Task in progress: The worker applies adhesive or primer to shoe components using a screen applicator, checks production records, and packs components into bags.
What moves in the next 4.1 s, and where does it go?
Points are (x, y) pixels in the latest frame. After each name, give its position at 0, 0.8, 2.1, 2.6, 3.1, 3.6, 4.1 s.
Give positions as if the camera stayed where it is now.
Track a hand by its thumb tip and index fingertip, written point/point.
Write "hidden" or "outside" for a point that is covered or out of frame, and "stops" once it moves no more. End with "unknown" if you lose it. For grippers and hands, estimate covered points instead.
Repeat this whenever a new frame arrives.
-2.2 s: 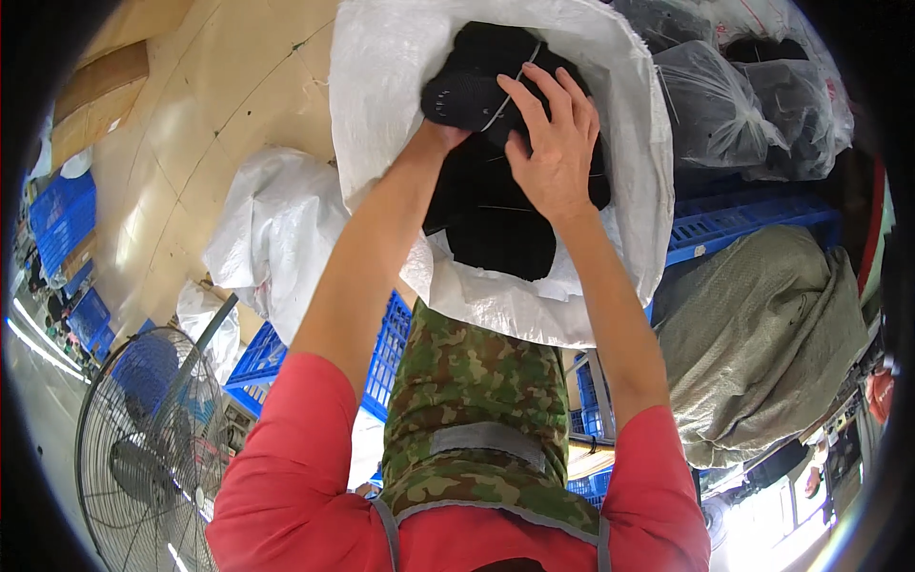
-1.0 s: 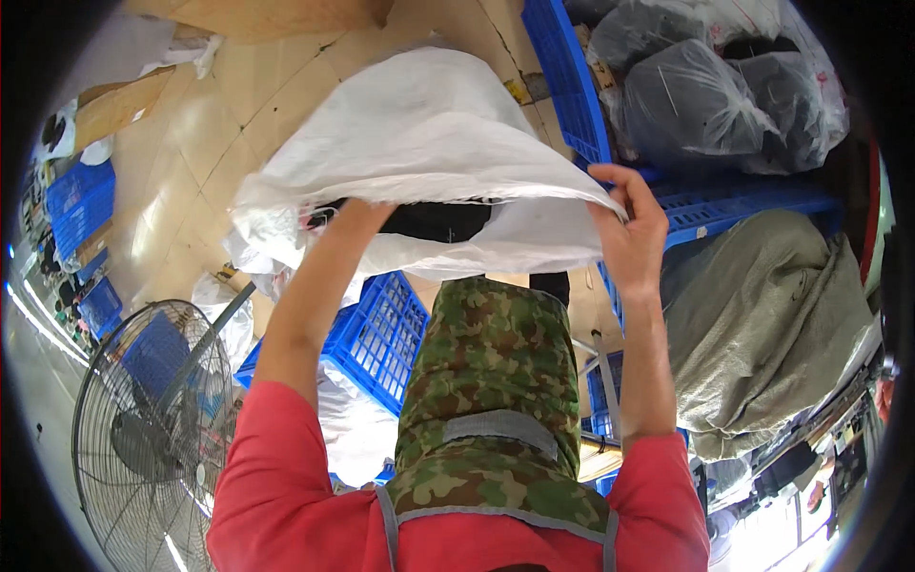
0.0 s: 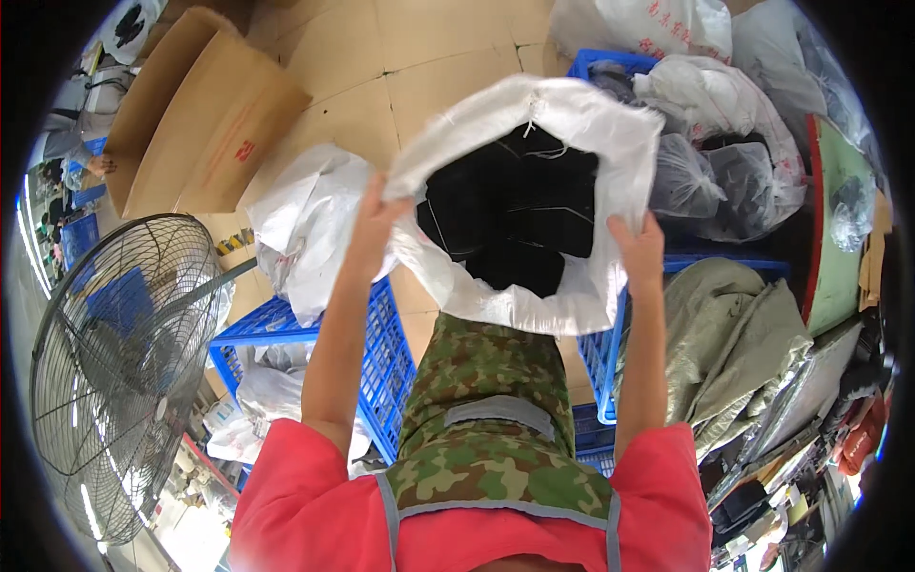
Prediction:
white woven sack with red logo: (518, 203) (484, 228) (507, 213) (530, 225) (545, 234) (530, 245) (523, 238)
left hand: (396, 206)/(384, 183) (332, 263)/(332, 254) (445, 265)/(449, 223) (446, 324)/(459, 292) (474, 342)/(496, 317) (500, 365)/(520, 346) (515, 367)/(524, 328)
right hand: (615, 219)/(624, 205) (610, 292)/(614, 280) (581, 224)/(576, 214) (519, 315)/(533, 297) (524, 393)/(522, 374) (512, 402)/(514, 390) (515, 350)/(521, 339)

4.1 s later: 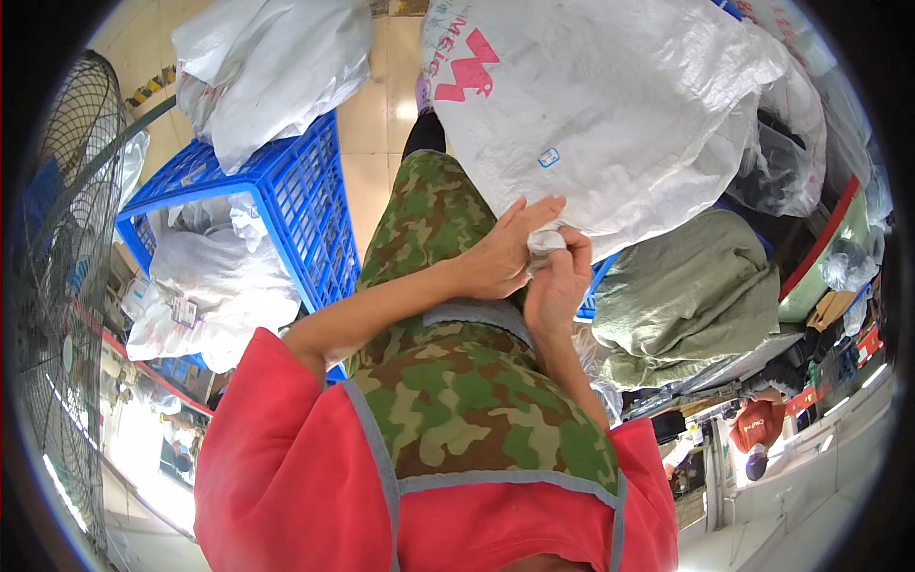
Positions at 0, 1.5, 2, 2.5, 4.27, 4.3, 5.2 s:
white woven sack with red logo: (593, 114) (445, 111) (435, 144) (421, 148) (445, 149) stops
left hand: (531, 260)/(564, 220) (306, 146)/(319, 140) (327, 262)/(359, 231) (378, 259)/(383, 231) (381, 259)/(346, 203) (385, 247)/(347, 189) (420, 156)/(417, 142)
right hand: (549, 245)/(560, 234) (443, 207)/(423, 181) (454, 248)/(440, 220) (420, 168)/(419, 153) (450, 157)/(451, 130) (450, 157)/(451, 130) (432, 159)/(441, 130)

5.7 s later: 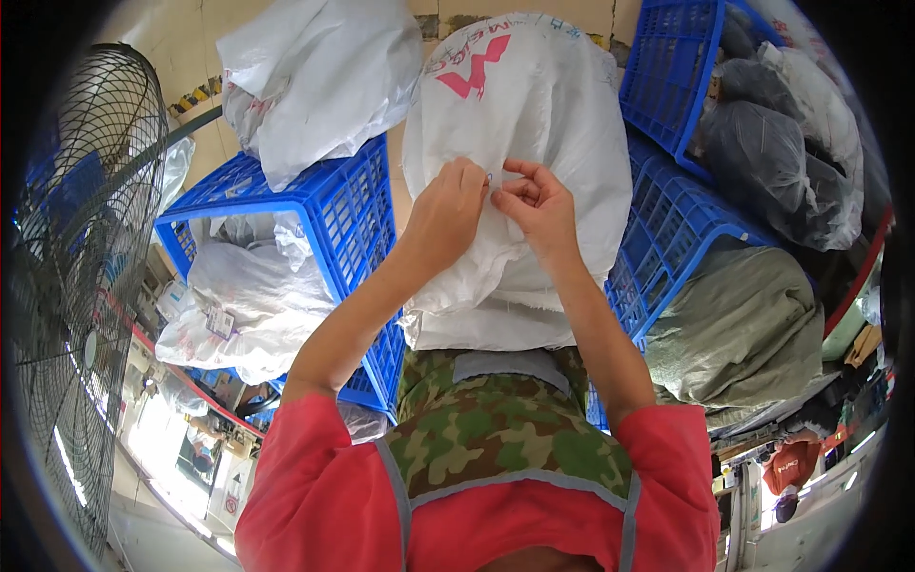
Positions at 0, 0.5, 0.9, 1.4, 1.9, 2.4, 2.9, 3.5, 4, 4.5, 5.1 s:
white woven sack with red logo: (515, 172) (518, 175) (502, 185) (509, 185) (512, 147) (503, 131) (518, 107) (504, 101) (504, 92) (527, 96) (498, 99)
left hand: (480, 188)/(477, 183) (467, 191)/(468, 183) (398, 280)/(390, 219) (427, 192)/(426, 179) (489, 128)/(488, 98) (413, 196)/(398, 169) (485, 162)/(446, 109) (454, 135)/(463, 113) (471, 174)/(497, 166) (503, 104)/(508, 105) (515, 146)/(513, 108)
right hand: (496, 194)/(503, 165) (488, 205)/(491, 170) (520, 297)/(489, 256) (628, 183)/(609, 181) (494, 142)/(496, 123) (460, 207)/(472, 120) (532, 194)/(516, 172) (495, 167)/(518, 91) (483, 103)/(484, 80) (497, 190)/(493, 160) (505, 98)/(517, 102)

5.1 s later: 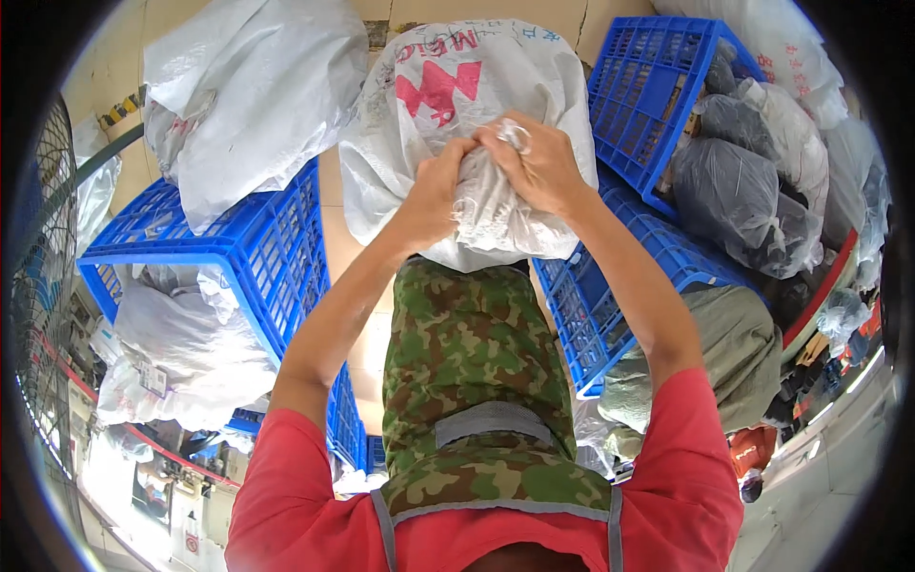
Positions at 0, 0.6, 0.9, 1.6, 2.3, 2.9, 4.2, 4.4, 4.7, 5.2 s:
white woven sack with red logo: (469, 136) (462, 141) (464, 145) (495, 137) (486, 146) (489, 141) (475, 142) (478, 150) (481, 156) (468, 161)
left hand: (484, 195)/(486, 148) (468, 220)/(501, 175) (473, 228)/(488, 169) (395, 179)/(434, 145) (477, 176)/(486, 159) (482, 214)/(505, 183) (468, 252)/(465, 230) (460, 260)/(466, 247) (466, 259)/(469, 249) (463, 277)/(469, 296)
right hand: (482, 139)/(491, 141) (494, 189)/(505, 179) (475, 254)/(497, 205) (607, 180)/(592, 165) (554, 190)/(552, 180) (515, 158)/(516, 174) (483, 242)/(474, 198) (512, 201)/(505, 207) (500, 210)/(502, 205) (478, 134)/(474, 122)

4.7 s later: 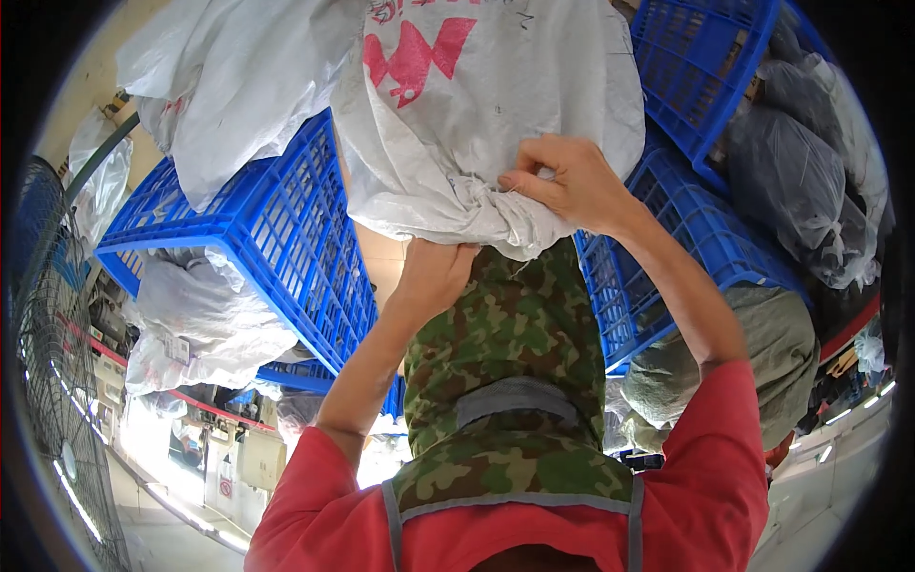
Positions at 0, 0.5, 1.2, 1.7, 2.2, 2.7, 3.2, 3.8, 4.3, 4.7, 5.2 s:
white woven sack with red logo: (486, 112) (472, 117) (482, 69) (443, 69) (464, 68) (518, 66) (491, 74) (457, 61) (464, 68) (474, 63) (461, 44)
left hand: (471, 235)/(476, 222) (467, 257)/(474, 279) (563, 184)/(567, 215) (448, 185)/(471, 207) (470, 127)/(473, 114) (559, 166)/(558, 138) (538, 162)/(526, 136) (494, 150)/(485, 137) (466, 141)/(480, 134) (461, 116)/(468, 102) (471, 134)/(460, 123)
right hand: (508, 180)/(512, 173) (486, 83)/(481, 69) outside outside (594, 51)/(601, 45) (520, 132)/(530, 114) (532, 112)/(532, 106) (510, 57)/(527, 86) (537, 183)/(545, 183) (501, 127)/(523, 124) (482, 89)/(499, 70)

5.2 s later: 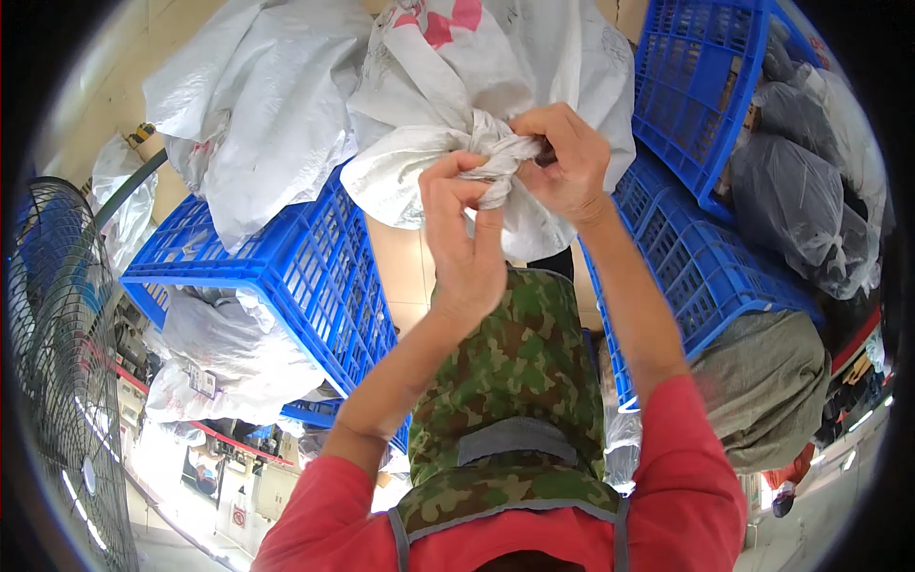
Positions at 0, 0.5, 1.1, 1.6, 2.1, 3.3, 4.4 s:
white woven sack with red logo: (489, 112) (506, 113) (501, 116) (495, 118) (499, 118) (486, 121) (489, 141)
left hand: (501, 198)/(492, 189) (495, 178)/(500, 170) (509, 184)/(504, 174) (515, 172)/(505, 168) (511, 172)/(499, 162) (512, 166)/(499, 143) (512, 212)/(503, 211)
right hand: (509, 152)/(524, 135) (542, 167)/(537, 140) (541, 157)/(535, 129) (539, 169)/(535, 144) (528, 164)/(526, 141) (529, 145)/(525, 134) (528, 182)/(540, 177)

